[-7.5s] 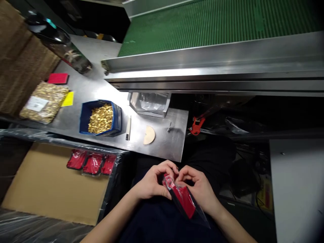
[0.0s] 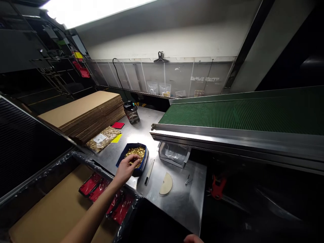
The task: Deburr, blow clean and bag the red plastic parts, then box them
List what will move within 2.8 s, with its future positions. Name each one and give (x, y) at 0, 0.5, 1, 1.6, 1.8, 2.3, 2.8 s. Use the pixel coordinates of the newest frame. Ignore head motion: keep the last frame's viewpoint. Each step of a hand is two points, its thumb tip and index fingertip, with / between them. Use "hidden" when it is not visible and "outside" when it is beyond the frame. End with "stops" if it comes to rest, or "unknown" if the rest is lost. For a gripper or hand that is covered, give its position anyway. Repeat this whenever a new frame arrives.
left hand: (141, 160)/(141, 160) (206, 219)/(208, 222) (215, 231)/(214, 224) (218, 240)/(217, 233) outside outside outside

